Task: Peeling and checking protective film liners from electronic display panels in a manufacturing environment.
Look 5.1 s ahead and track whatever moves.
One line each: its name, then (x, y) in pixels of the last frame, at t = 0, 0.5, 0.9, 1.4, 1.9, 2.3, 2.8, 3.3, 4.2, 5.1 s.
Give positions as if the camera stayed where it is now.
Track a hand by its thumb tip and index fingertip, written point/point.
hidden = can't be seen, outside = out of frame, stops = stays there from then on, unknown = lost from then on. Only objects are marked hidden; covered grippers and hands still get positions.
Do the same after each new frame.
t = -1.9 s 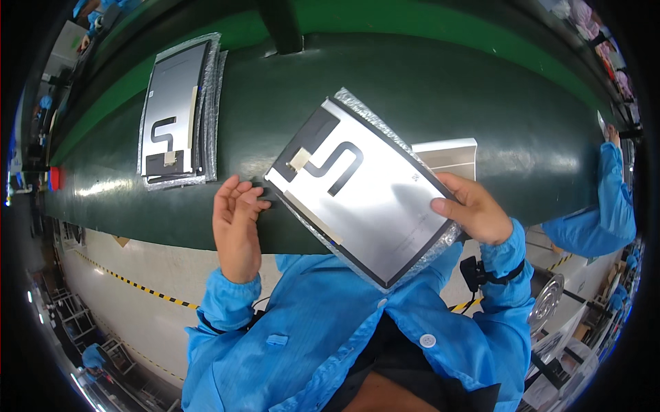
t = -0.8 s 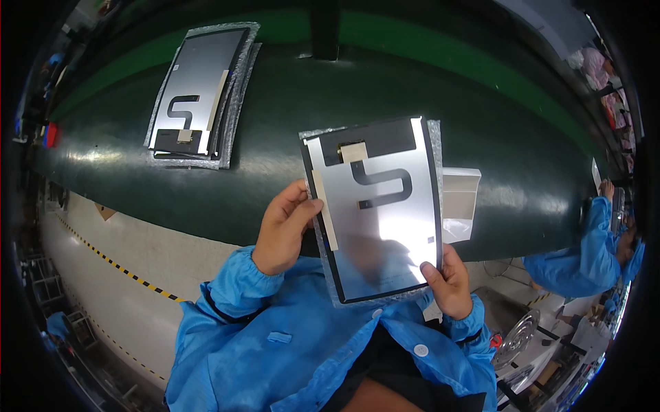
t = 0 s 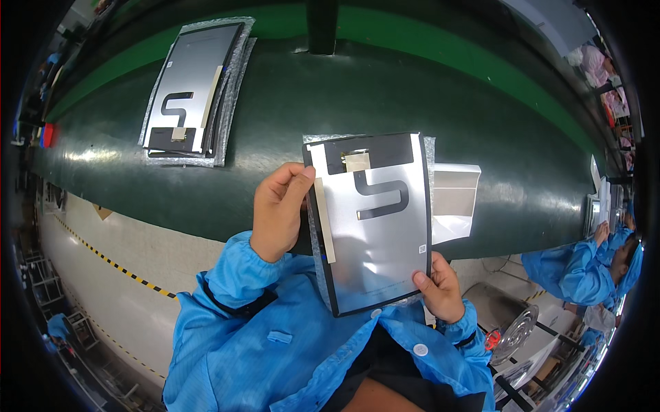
silver display panel on bubble wrap: (370, 221) (370, 222) (369, 216) (364, 218) (355, 227) (308, 244) (184, 62) (182, 80) (191, 81) (191, 81)
white liner sheet with gray tape strips: (455, 199) (455, 199) (455, 199) (455, 199) (455, 199) (455, 199) (455, 199) (455, 199) (468, 199) (462, 207)
left hand: (309, 176)/(320, 179) (306, 174)/(317, 177) (324, 184)/(323, 175) (320, 164)/(330, 165) (247, 146)/(303, 162) (238, 207)/(270, 192) (134, 114)/(148, 100) (153, 129)/(161, 114) (306, 190)/(283, 219) (403, 198)/(407, 120)
right hand: (418, 279)/(414, 258) (418, 276)/(413, 256) (415, 277)/(413, 256) (412, 277)/(408, 256) (429, 277)/(417, 251) (396, 255)/(375, 233) (377, 262)/(368, 236) (372, 270)/(363, 246) (424, 242)/(446, 213) (446, 228)/(449, 219)

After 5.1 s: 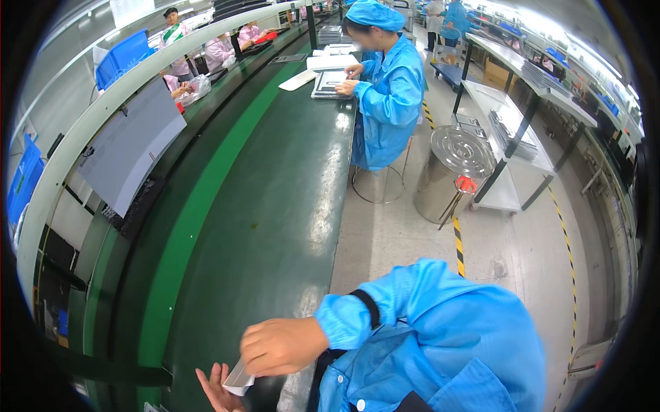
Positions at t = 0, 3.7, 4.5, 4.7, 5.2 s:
white liner sheet with gray tape strips: (239, 378) (236, 367) (223, 364) stops
left hand: (232, 409)/(203, 373) (236, 385)/(236, 376) (221, 381)/(221, 372) (219, 380)/(215, 373) (228, 382)/(207, 375)
right hand: (264, 377)/(258, 373) (267, 285)/(210, 297) (172, 290)/(179, 305) (190, 299)/(198, 313) (196, 309)/(217, 317)

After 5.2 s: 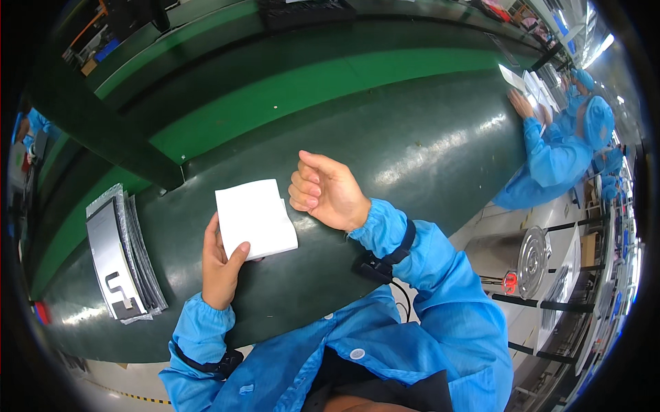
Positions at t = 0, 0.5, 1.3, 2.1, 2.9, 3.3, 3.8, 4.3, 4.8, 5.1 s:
right hand: (306, 154)/(321, 183) (291, 172)/(309, 183) (279, 188)/(276, 182) (275, 180)/(277, 186) (266, 186)/(264, 190) (275, 182)/(274, 187) (278, 184)/(281, 188) (277, 187)/(278, 188) (266, 188)/(263, 193) (283, 193)/(280, 196)

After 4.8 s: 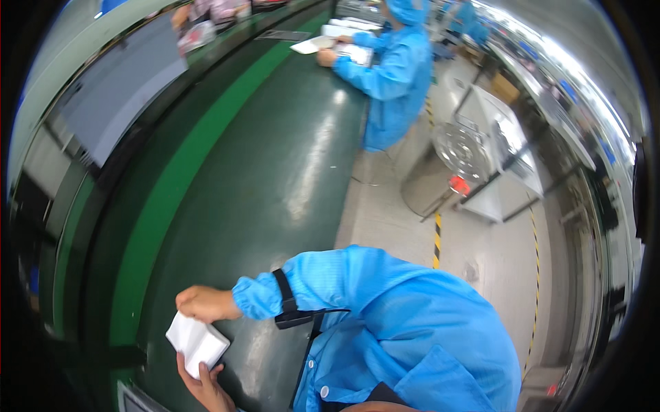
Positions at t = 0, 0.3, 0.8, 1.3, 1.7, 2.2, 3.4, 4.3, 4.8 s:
white liner sheet with gray tape strips: (197, 341) (196, 332) (183, 336) (186, 339) (213, 351) (221, 356) (223, 356) (207, 355) (202, 349)
left hand: (202, 365)/(181, 352) (206, 359)/(181, 347) (196, 359)/(171, 354) (180, 362)/(182, 347) (194, 377)/(175, 350) (200, 357)/(192, 350) (198, 358)/(193, 351) (205, 359)/(189, 351) (211, 363)/(199, 356)
right hand: (187, 314)/(188, 318) (198, 308)/(198, 312) (193, 313)/(187, 300) (219, 344)/(175, 323) (193, 327)/(196, 331) (204, 336)/(203, 332) (207, 345)/(200, 332) (215, 343)/(190, 330) (214, 341)/(199, 333)

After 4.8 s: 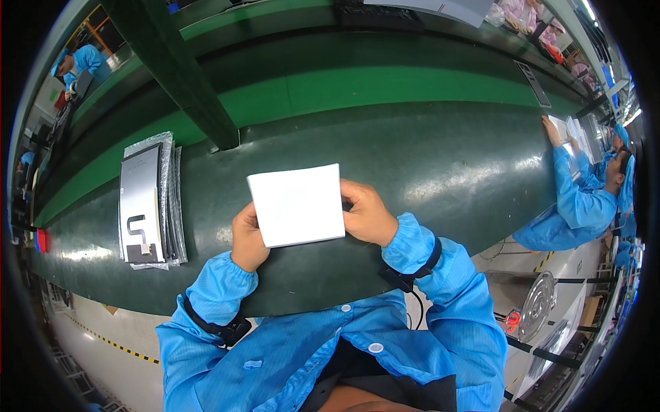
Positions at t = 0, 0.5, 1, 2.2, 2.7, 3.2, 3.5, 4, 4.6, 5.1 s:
white liner sheet with gray tape strips: (297, 205) (292, 203) (282, 217) (296, 202) (303, 194) (296, 193) (293, 192) (294, 190) (298, 186) (300, 193)
left hand: (285, 221)/(282, 205) (285, 218)/(281, 203) (261, 195)/(258, 193) (252, 200)/(223, 171) (304, 247)/(304, 227) (291, 229)/(286, 202) (284, 224)/(278, 197) (286, 223)/(283, 202) (285, 225)/(276, 194) (281, 215)/(282, 203)
right hand: (322, 213)/(317, 193) (324, 204)/(316, 188) (322, 242)/(318, 223) (304, 236)/(312, 221) (308, 216)/(308, 189) (308, 227)/(303, 189) (308, 226)/(299, 194) (308, 223)/(300, 193) (307, 223)/(302, 203) (308, 214)/(307, 200)

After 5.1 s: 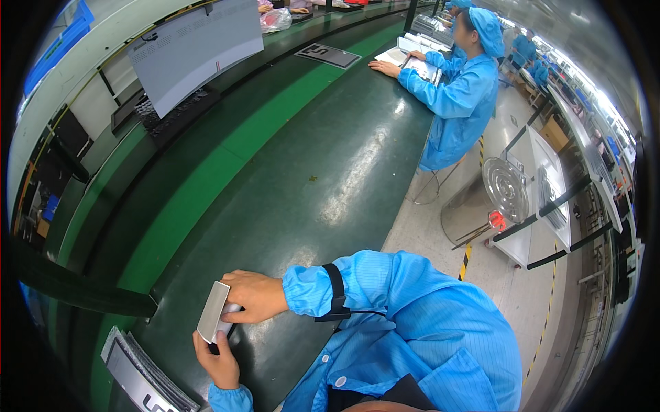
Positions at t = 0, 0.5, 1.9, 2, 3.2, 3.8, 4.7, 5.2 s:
silver display panel on bubble wrap: (136, 376) (136, 376) (136, 376) (136, 376) (136, 376) (149, 387) stops
white liner sheet with gray tape strips: (214, 312) (220, 298) (182, 319) (188, 319) hidden hidden hidden hidden
left hand: (217, 337)/(213, 327) (236, 339)/(218, 330) (199, 338)/(199, 325) (208, 338)/(206, 323) outside outside/(190, 406) outside outside
right hand: (229, 324)/(223, 313) (218, 266)/(214, 281) (234, 330)/(213, 304) (235, 339)/(211, 312) (124, 358)/(112, 326) (116, 346)/(128, 333) (116, 331)/(120, 320) (118, 325)/(125, 322)

